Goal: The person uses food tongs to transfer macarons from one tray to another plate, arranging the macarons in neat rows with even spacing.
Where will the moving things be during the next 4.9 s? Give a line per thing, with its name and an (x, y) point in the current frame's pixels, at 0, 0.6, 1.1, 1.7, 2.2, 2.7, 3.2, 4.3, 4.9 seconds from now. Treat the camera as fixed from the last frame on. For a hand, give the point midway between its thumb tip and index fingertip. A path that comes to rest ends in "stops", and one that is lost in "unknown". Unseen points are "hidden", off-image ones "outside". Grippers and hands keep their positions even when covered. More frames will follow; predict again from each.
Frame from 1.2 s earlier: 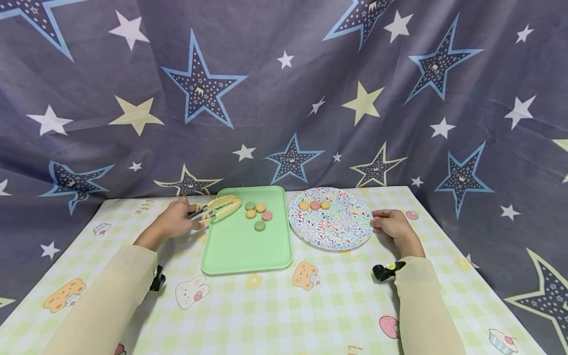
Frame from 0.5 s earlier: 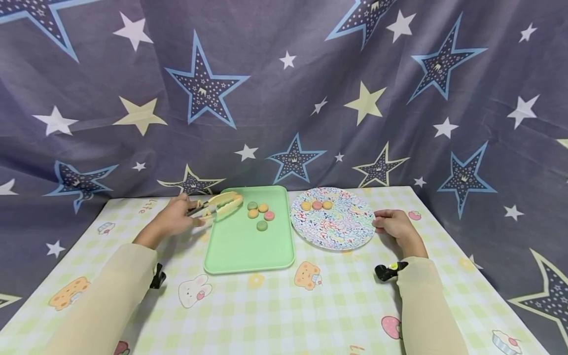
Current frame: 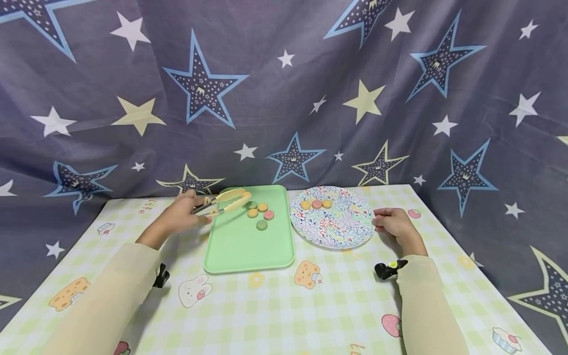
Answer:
yellow food tongs: (225, 203) (244, 204) (267, 208) (282, 215) (285, 216) (279, 210) (249, 206) (230, 220) (230, 220)
yellow macaron: (246, 196) (266, 197) (289, 200) (305, 209) (307, 212) stops
left hand: (204, 208) (222, 208) (244, 209) (260, 218) (263, 226) (258, 211) (229, 209) (208, 222) (209, 221)

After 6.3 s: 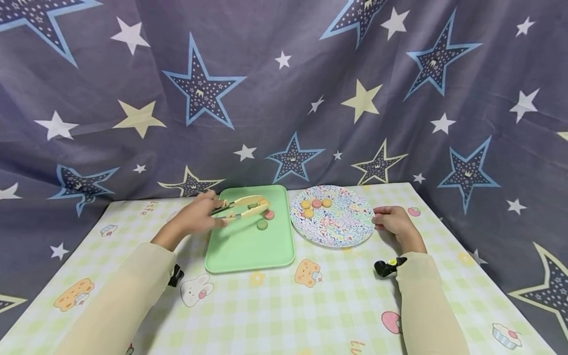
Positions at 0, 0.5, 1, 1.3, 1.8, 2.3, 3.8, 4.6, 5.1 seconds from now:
yellow food tongs: (241, 208) (264, 207) (287, 210) (295, 211) (298, 213) (299, 213) (230, 211) (232, 212) (230, 208)
yellow macaron: (264, 203) (286, 201) (308, 206) (316, 208) (319, 210) stops
left hand: (221, 211) (245, 209) (263, 220) (272, 220) (280, 215) (281, 214) (211, 213) (213, 214) (211, 208)

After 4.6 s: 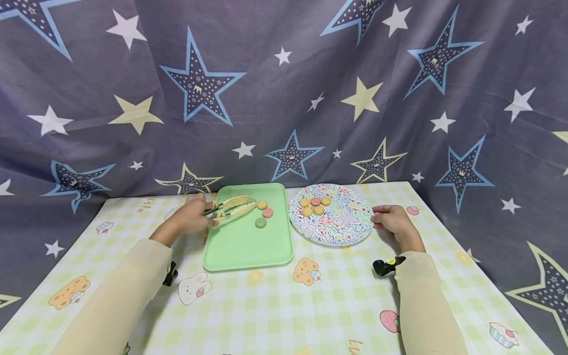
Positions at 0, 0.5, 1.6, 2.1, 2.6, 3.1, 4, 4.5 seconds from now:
yellow food tongs: (230, 210) (228, 206) (273, 194) (294, 200) (308, 207) stops
green macaron: (250, 202) (248, 197) (293, 186) (315, 195) (329, 201) (330, 206) stops
left hand: (211, 212) (208, 206) (253, 197) (272, 203) (286, 208) (290, 212) stops

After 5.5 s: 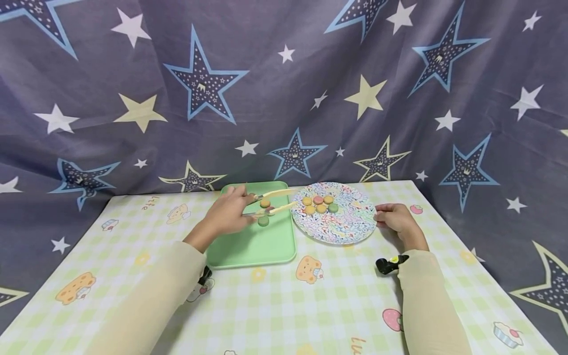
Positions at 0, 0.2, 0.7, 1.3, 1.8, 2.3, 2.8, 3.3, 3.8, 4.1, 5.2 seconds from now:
yellow food tongs: (271, 202) (257, 206) (243, 213) (238, 222) (237, 224) (238, 226) (238, 226) (238, 224) (246, 218) (257, 215) (288, 219)
green macaron: (264, 221) (264, 221) (264, 221) (264, 221) (264, 221) (263, 220) (263, 219) (263, 217) (270, 211) (282, 209) (311, 214)
left hand: (250, 207) (239, 209) (221, 216) (217, 224) (214, 226) (217, 229) (219, 227) (218, 226) (225, 219) (236, 217) (264, 226)

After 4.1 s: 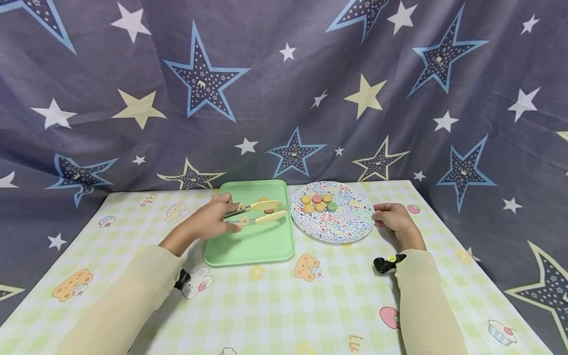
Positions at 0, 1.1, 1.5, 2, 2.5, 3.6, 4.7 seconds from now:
yellow food tongs: (257, 213) (287, 217) (288, 218) (288, 218) (281, 214) (247, 212) (243, 215)
green macaron: (281, 208) (309, 213) (310, 215) stops
left hand: (235, 215) (263, 224) (268, 221) (269, 220) (260, 215) (227, 214) (223, 217)

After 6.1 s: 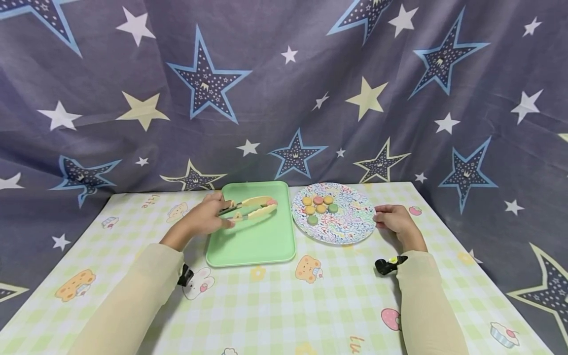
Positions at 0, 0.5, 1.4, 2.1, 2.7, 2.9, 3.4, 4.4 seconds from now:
yellow food tongs: (248, 211) (256, 209) (284, 211) (296, 213) (302, 218) (302, 218) (302, 218) (282, 209)
pink macaron: (272, 203) (279, 201) (305, 206) (320, 208) (324, 214) stops
left hand: (227, 211) (236, 210) (261, 213) (274, 213) (281, 217) (282, 218) (281, 219) (260, 211)

